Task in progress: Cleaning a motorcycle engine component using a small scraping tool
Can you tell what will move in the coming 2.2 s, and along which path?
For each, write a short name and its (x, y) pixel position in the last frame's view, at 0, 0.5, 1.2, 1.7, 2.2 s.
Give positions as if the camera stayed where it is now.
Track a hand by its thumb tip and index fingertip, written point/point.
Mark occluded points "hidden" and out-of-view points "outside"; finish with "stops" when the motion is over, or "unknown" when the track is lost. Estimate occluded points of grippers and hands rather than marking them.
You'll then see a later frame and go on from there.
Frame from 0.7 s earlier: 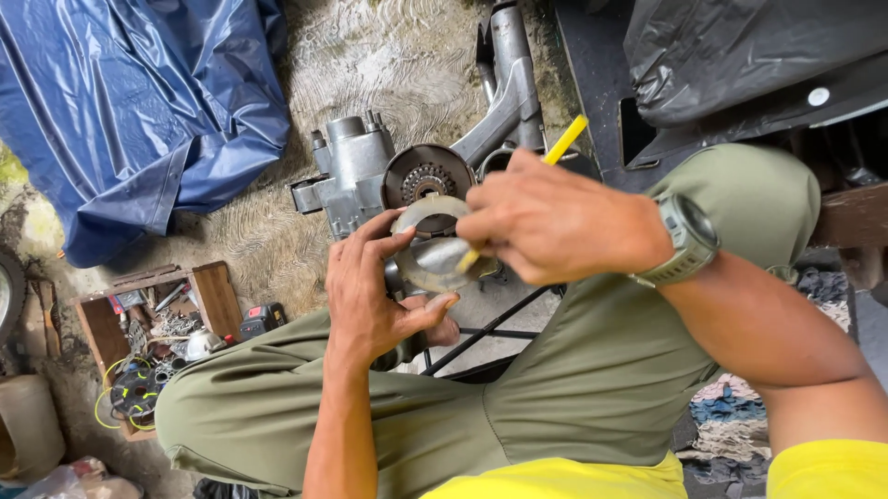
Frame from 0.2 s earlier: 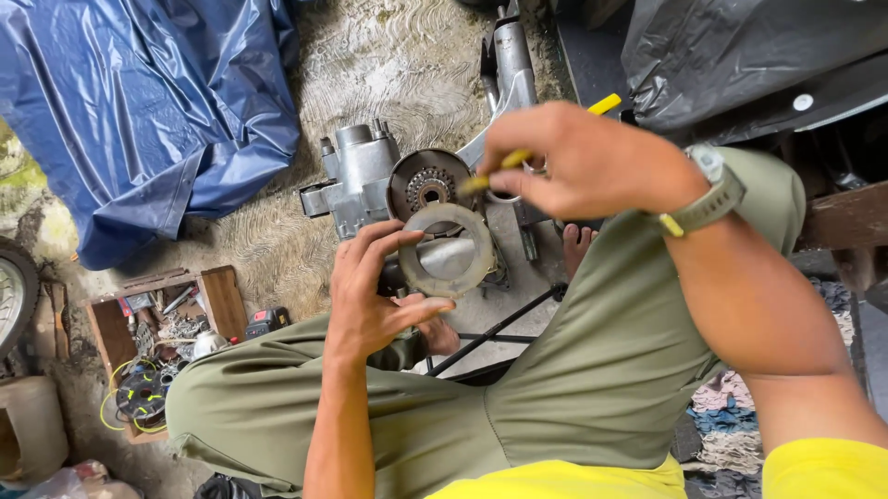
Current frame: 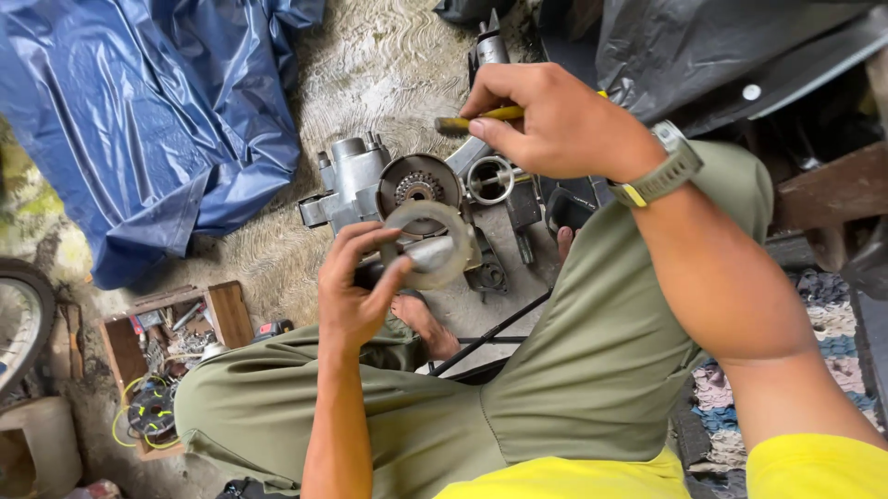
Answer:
flat metal ring plate: (426, 245) (482, 176) hidden hidden hidden
yellow-handled wire brush: (516, 112) (547, 114) (522, 145) (523, 155) (538, 130)
left hand: (408, 260)/(395, 233) (445, 172)/(444, 160) (386, 152)/(383, 137) (348, 151)/(345, 139) (350, 175)/(343, 157)
right hand: (475, 128)/(473, 122) (505, 139)/(525, 132) (525, 154)/(538, 154) (527, 160)/(540, 166) (534, 139)/(547, 145)

